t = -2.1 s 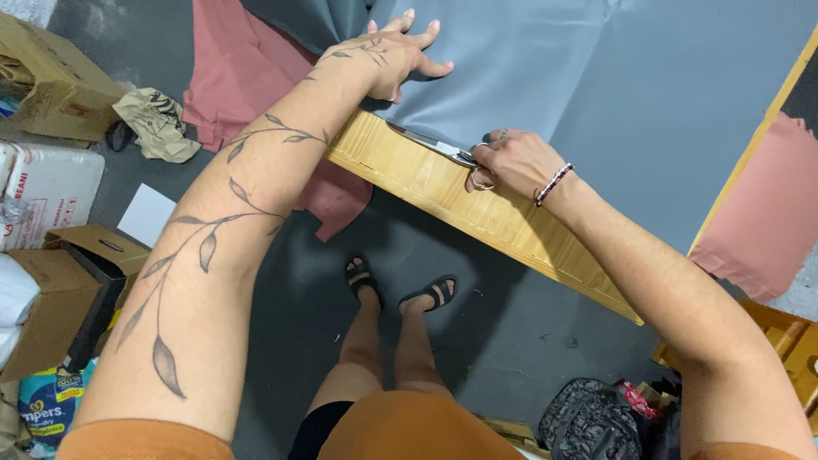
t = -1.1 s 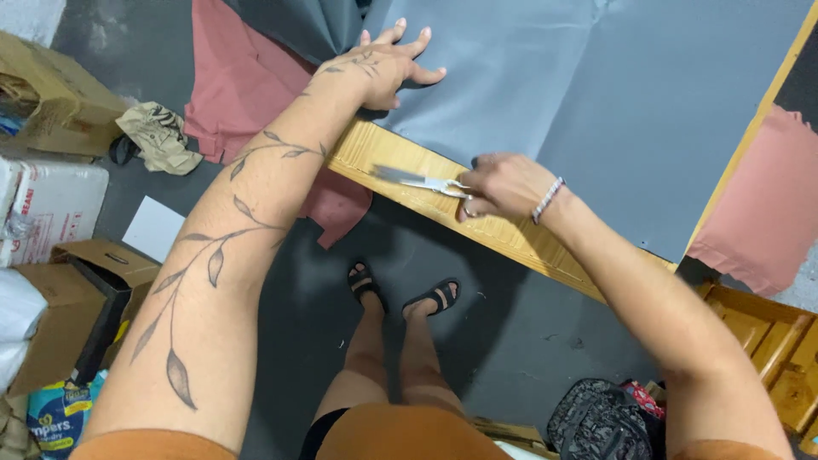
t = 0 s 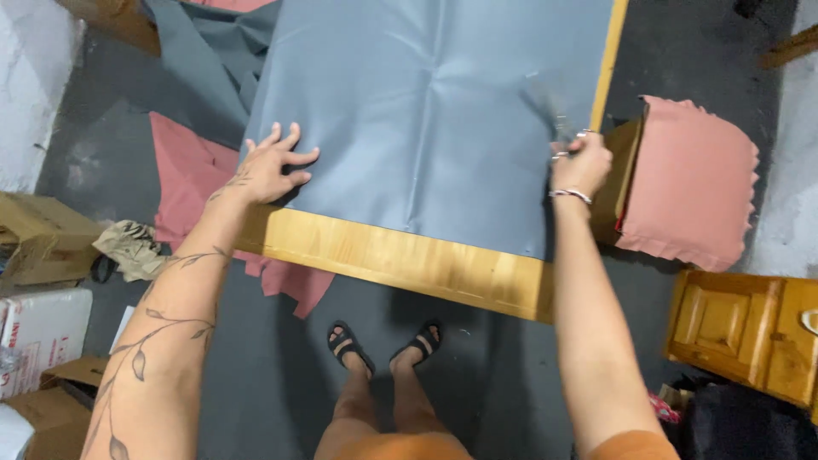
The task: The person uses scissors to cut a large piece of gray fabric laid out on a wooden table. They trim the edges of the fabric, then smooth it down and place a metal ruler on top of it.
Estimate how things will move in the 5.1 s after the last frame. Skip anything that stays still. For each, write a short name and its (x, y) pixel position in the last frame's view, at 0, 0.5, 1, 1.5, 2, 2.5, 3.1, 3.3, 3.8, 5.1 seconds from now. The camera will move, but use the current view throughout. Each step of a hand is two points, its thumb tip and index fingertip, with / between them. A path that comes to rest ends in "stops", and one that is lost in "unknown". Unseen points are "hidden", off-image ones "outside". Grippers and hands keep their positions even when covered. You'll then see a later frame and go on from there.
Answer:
silver metal scissors: (560, 125) (602, 103) (608, 73) (686, 111) (684, 112) (550, 176) (387, 264) (383, 257) stops
large gray fabric: (432, 83) (437, 66) (436, 45) (480, 70) (493, 88) (479, 88) (416, 144) stops
left hand: (308, 176)/(320, 154) (311, 183)/(321, 158) (309, 186)/(321, 162) (366, 206)/(378, 183) (350, 175)/(336, 129) (353, 181)/(337, 131) (310, 218)/(329, 156) (308, 214)/(330, 157) (326, 221)/(331, 158) (334, 223)/(332, 156)
right hand: (556, 150)/(575, 150) (567, 131)/(591, 139) (580, 101)/(594, 103) (650, 141)/(665, 144) (657, 139)/(671, 149) (533, 212)/(565, 205) (391, 305)/(426, 285) (386, 297)/(425, 281) stops

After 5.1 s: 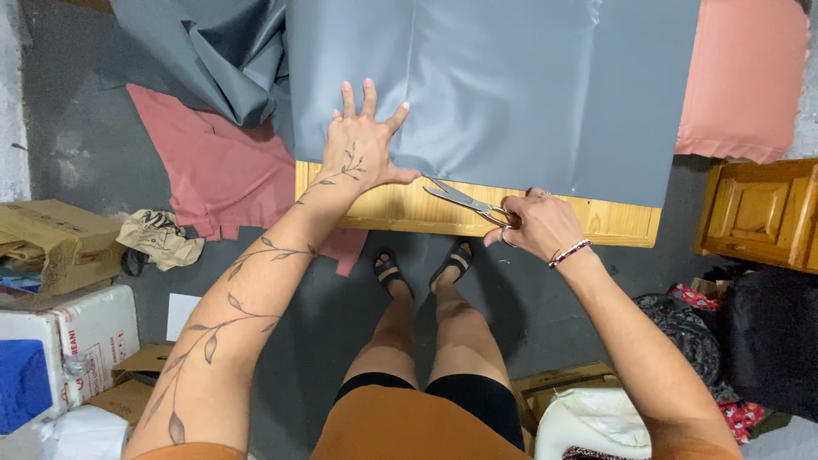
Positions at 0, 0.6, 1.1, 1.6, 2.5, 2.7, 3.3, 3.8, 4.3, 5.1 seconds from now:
silver metal scissors: (473, 204) (470, 189) (469, 187) (468, 183) (453, 207) (476, 199) (472, 197) (456, 188) (455, 182) (436, 180)
left hand: (422, 180)/(404, 103) (389, 165)/(405, 107) (386, 165)/(406, 107) (391, 161)/(413, 113) (395, 160)/(416, 114) (403, 174)/(416, 115) (402, 181)/(417, 117) (387, 154)/(414, 113) (376, 149)/(408, 110) (378, 148)/(407, 108)
right hand: (483, 243)/(520, 224) (495, 217)/(518, 193) (498, 213)/(519, 191) (501, 209)/(517, 184) (484, 234)/(498, 207) (504, 233)/(517, 206) (500, 229)/(514, 202) (484, 217)/(505, 194) (484, 203)/(503, 183) (462, 206)/(478, 179)

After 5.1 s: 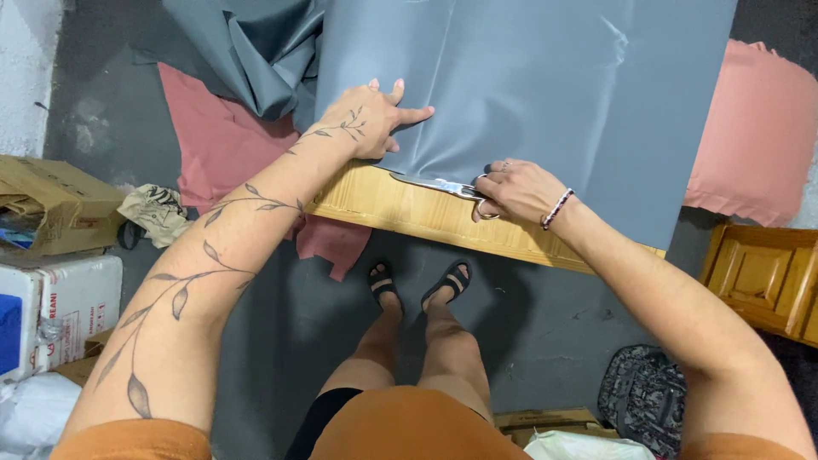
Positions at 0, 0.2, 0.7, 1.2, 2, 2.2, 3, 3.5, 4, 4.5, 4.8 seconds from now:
silver metal scissors: (447, 187) (446, 185) (435, 182) (426, 179) (421, 176) (420, 177) (417, 176) stops
large gray fabric: (527, 77) (527, 75) (529, 67) (528, 66) (529, 65) (531, 66) (527, 55) (531, 61) (530, 64) (529, 65) (534, 72)
left hand: (395, 146)/(430, 111) (391, 143)/(429, 99) (364, 143)/(422, 105) (357, 155)/(398, 104) (354, 135)/(398, 107) (355, 130)/(398, 109) (359, 150)/(397, 88) stops
right hand: (470, 217)/(489, 192) (470, 205)/(493, 191) (461, 210)/(480, 186) (450, 209)/(470, 183) (445, 206)/(463, 182) (444, 209)/(460, 181) (439, 205)/(461, 180) (438, 201)/(462, 181) (437, 201)/(458, 180) (435, 205)/(456, 179) (442, 188)/(460, 179)

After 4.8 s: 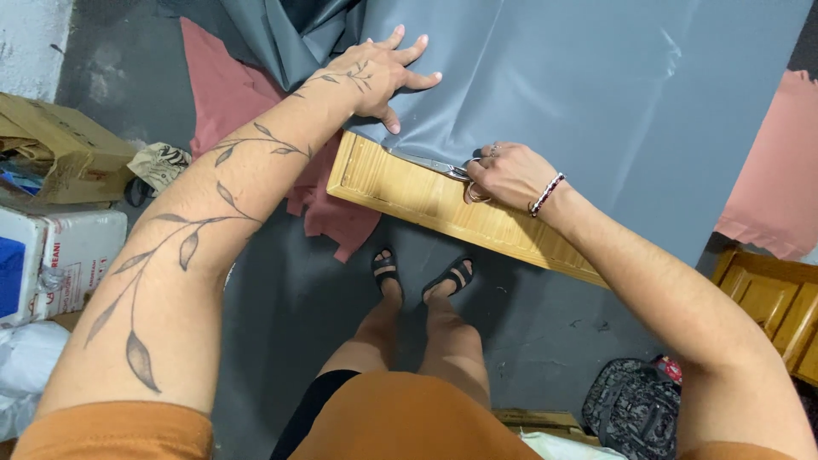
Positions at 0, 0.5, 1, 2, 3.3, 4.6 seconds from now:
silver metal scissors: (442, 167) (426, 213) (539, 240) (741, 277) outside outside
large gray fabric: (585, 77) (595, 60) (611, 34) outside outside outside
left hand: (395, 134)/(439, 78) (395, 131)/(439, 76) (407, 157)/(441, 80) (718, 185)/(689, 133) (678, 97)/(652, 41) outside
right hand: (469, 184)/(489, 178) (450, 243)/(469, 219) (520, 280)/(544, 291) (703, 309)/(725, 329) outside outside

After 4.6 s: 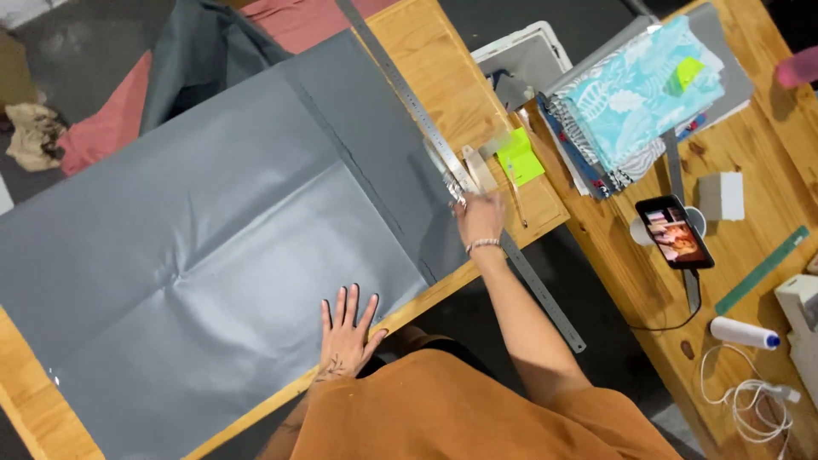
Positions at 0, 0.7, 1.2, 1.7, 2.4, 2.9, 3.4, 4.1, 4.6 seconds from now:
silver metal scissors: (449, 179) (451, 161) stops
large gray fabric: (217, 249) (217, 249) (217, 249) (220, 253) (224, 265) (227, 266) (214, 270) (216, 263) (213, 262)
left hand: (385, 330)/(375, 295) (383, 342)/(381, 313) (368, 362)/(375, 327) (374, 354)/(372, 324) (290, 318)/(259, 302) (263, 335)/(221, 330) (256, 340)/(212, 334) (150, 198)/(120, 163) (147, 196)/(109, 163)
right hand: (451, 205)/(460, 202) (402, 270)/(400, 240) (428, 268)/(436, 244) (418, 285)/(434, 285) (425, 310)/(439, 326) (257, 372)/(233, 354) (268, 169)/(267, 133) (277, 170)/(278, 132) (240, 133)/(241, 94)

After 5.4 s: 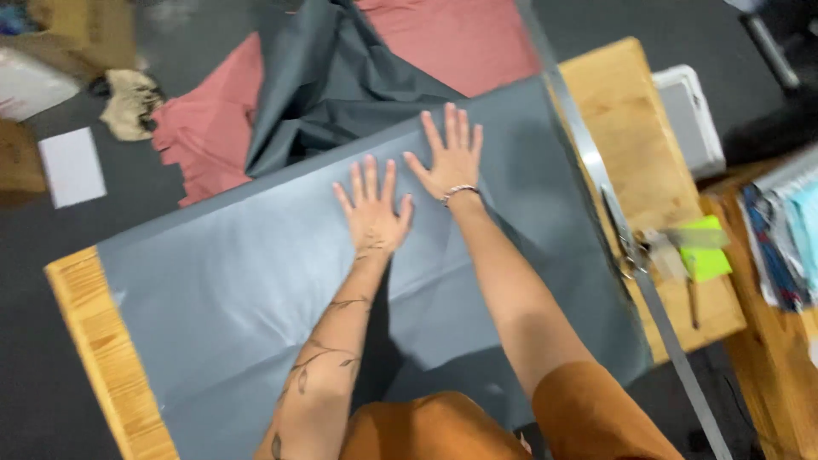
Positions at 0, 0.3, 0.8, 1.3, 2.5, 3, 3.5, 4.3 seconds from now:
silver metal scissors: (625, 240) (625, 240) (625, 240) (609, 209) (431, 164) stops
long metal ruler: (611, 204) (611, 204) (611, 204) (611, 204) (611, 204) (611, 204) (622, 263) (491, 377)
left hand: (409, 200)/(392, 163) (413, 199)/(399, 161) (425, 196)/(407, 160) (416, 199)/(402, 162) (415, 200)/(402, 161) (492, 293)/(497, 259) (509, 321)/(508, 294) (434, 404)/(433, 386)
right hand: (407, 157)/(424, 114) (502, 205)/(507, 191) (655, 270)/(655, 264) (607, 231)/(618, 216) (537, 281)/(531, 272) (650, 326)/(671, 321) (680, 338)/(677, 328) (605, 361)/(621, 368)

